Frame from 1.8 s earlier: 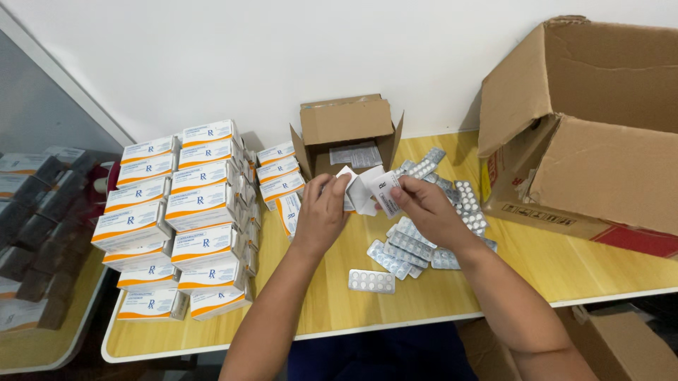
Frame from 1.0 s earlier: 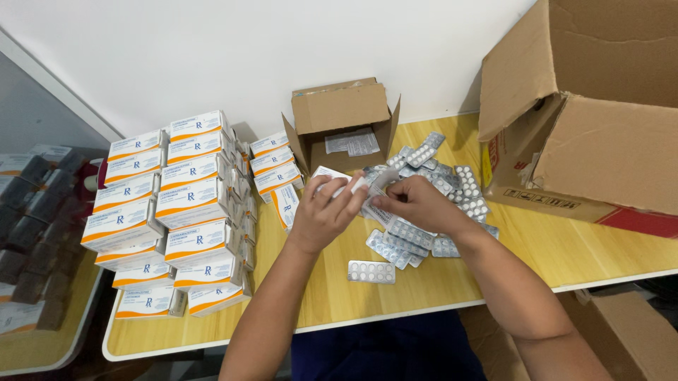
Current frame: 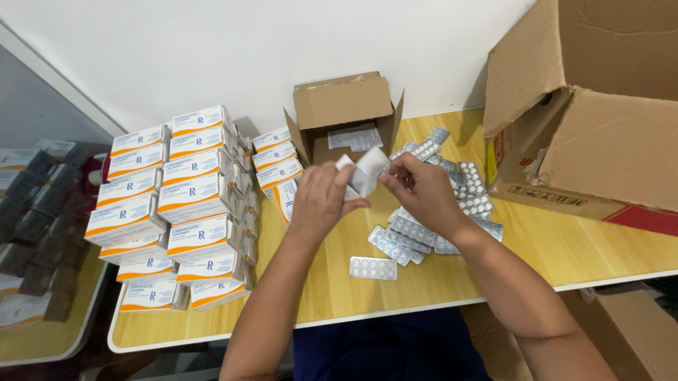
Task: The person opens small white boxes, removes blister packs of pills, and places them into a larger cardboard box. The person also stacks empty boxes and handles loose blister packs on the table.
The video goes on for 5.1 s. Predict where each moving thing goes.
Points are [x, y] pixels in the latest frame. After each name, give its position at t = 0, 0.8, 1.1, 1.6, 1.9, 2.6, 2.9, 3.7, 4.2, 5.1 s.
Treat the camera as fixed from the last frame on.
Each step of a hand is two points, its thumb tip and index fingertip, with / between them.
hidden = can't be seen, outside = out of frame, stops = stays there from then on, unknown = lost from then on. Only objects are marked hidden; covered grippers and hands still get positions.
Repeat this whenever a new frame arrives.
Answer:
white and orange medicine box: [339, 182] [272, 168] stops
stack of silver blister packs: hidden [364, 178] [377, 171] [344, 181] [349, 187] [349, 183] [351, 187] [336, 181] [339, 182] [351, 181]
left hand: [368, 202]/[350, 163] [320, 183]/[329, 160] [373, 184]/[365, 163] [350, 176]/[349, 173] [353, 170]/[360, 172] [367, 175]/[366, 172] [360, 177]/[366, 172] [344, 172]/[341, 163] [355, 171]/[348, 163] [356, 175]/[352, 171]
right hand: [384, 179]/[394, 178] [425, 158]/[426, 151] [419, 168]/[414, 156] [388, 170]/[389, 164] [365, 190]/[366, 194] [391, 165]/[389, 161] [384, 177]/[384, 168] [398, 163]/[396, 152] [390, 165]/[392, 162] [386, 164]/[390, 161]

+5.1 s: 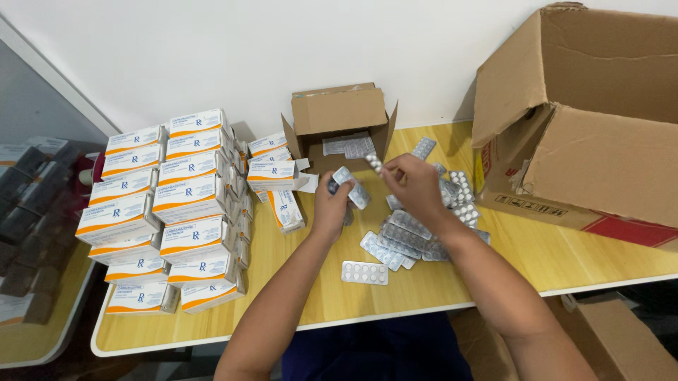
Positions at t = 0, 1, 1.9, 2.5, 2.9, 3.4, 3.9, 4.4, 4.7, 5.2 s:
stack of silver blister packs: [346, 187] [356, 212] [347, 193] [354, 194] [358, 197] [344, 189] [351, 192] [366, 200] [365, 205] [350, 192]
left hand: [352, 182]/[348, 177] [354, 177]/[358, 184] [363, 188]/[356, 183] [378, 194]/[370, 192] [374, 199]/[373, 192] [362, 181]/[361, 183] [368, 187]/[366, 188] [360, 182]/[379, 188] [372, 192]/[376, 191] [358, 183]/[354, 180]
right hand: [382, 171]/[386, 169] [355, 250]/[352, 179] [409, 234]/[395, 213] [393, 169]/[393, 167] [378, 177]/[378, 173] [388, 172]/[389, 167] [369, 217]/[364, 162] [361, 231]/[354, 169] [365, 236]/[354, 165] [365, 197]/[363, 186]

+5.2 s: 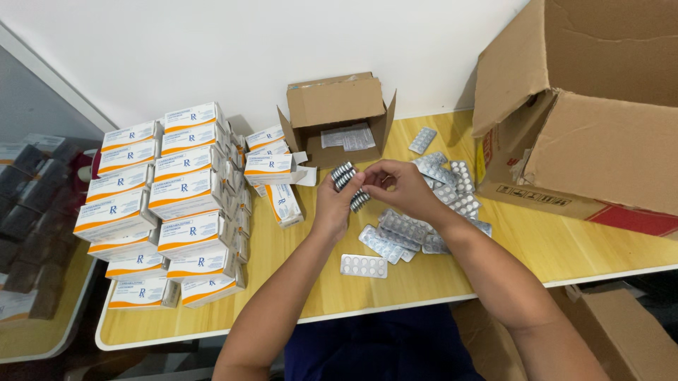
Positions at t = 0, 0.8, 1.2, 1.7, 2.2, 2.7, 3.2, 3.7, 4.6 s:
right hand: [365, 190]/[364, 179] [361, 198]/[361, 177] [358, 203]/[360, 174] [355, 209]/[358, 176] [428, 172]/[427, 149] [393, 197]/[385, 173] [384, 191]/[376, 173] [363, 184]/[357, 171] [366, 191]/[361, 177]

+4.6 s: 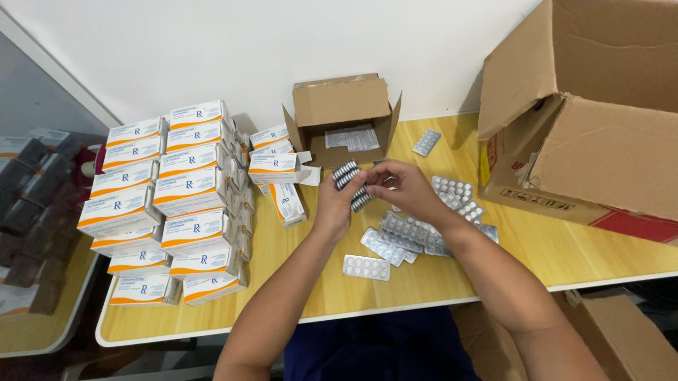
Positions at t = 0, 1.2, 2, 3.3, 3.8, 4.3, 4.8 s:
white and orange medicine box: [273, 167] [273, 167] [273, 167] [309, 161] [319, 164] [321, 160] [325, 163]
stack of silver blister packs: [353, 184] [355, 183] [353, 182] [373, 172] [379, 162] [379, 166] [371, 173]
left hand: [360, 172]/[357, 170] [360, 173]/[356, 171] [357, 171]/[352, 171] [309, 176]/[317, 147] [324, 182]/[321, 150] [321, 177]/[313, 153] [332, 178]/[322, 157]
right hand: [369, 191]/[364, 177] [362, 197]/[369, 175] [356, 208]/[363, 174] [386, 174]/[375, 164] [392, 164]/[381, 156] [395, 168]/[380, 158] [386, 176]/[369, 163]

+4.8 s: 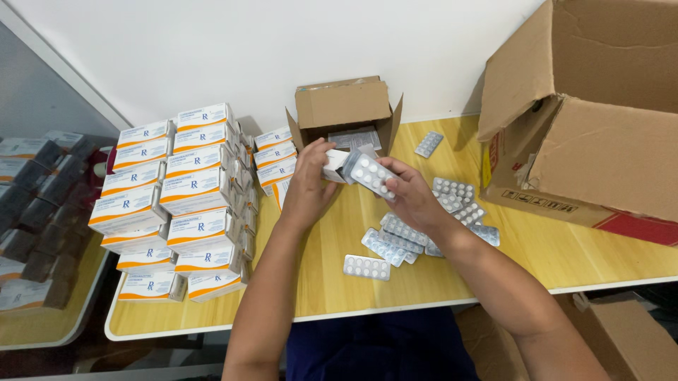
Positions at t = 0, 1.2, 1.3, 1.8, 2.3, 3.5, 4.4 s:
white and orange medicine box: [328, 166] [323, 163] [325, 161] [329, 164] [335, 167] [351, 170] [356, 172]
stack of silver blister packs: [374, 176] [370, 170] [372, 166] [370, 165] [375, 174] [358, 164] [360, 169]
left hand: [336, 181]/[326, 160] [336, 175]/[342, 151] [334, 176]/[343, 151] [336, 177]/[348, 150] [343, 181]/[359, 158] [365, 182]/[346, 147] [371, 188]/[338, 149]
right hand: [389, 179]/[372, 166] [385, 171]/[367, 163] [387, 168]/[370, 161] [384, 169]/[376, 150] [370, 182]/[366, 160] [366, 188]/[367, 149] [372, 191]/[369, 179]

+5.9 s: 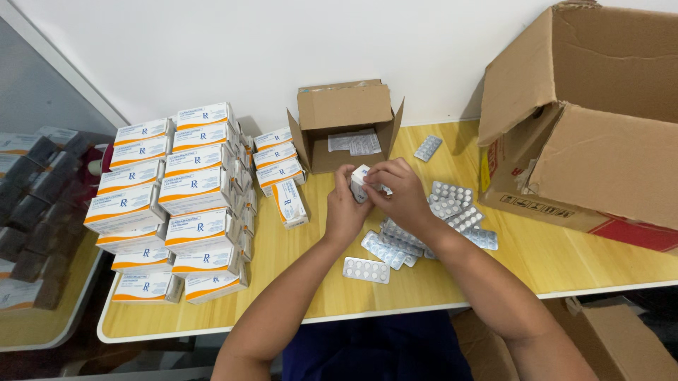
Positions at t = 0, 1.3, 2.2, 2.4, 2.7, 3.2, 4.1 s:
white and orange medicine box: [359, 184] [287, 153] [276, 192] stops
white and orange medicine box: [290, 202] [290, 202] [285, 215] [281, 210] [287, 211] stops
blister pack of white pills: [367, 271] [367, 271] [367, 271] [367, 271] [367, 271] [383, 273] hidden
pile of silver blister packs: [429, 226] [429, 226] [429, 226] [429, 226] [429, 226] [446, 227] [458, 199]
left hand: [376, 192]/[353, 168] [297, 167]/[264, 126] [290, 229]/[295, 213] [295, 220]/[298, 201] [366, 211]/[366, 193] [380, 311]/[411, 237] [439, 211]/[431, 176]
right hand: [367, 187]/[368, 180] [318, 245]/[305, 214] [301, 194]/[291, 190] [321, 195]/[307, 188] [413, 180]/[406, 174] [462, 276]/[454, 213] [455, 230]/[455, 205]

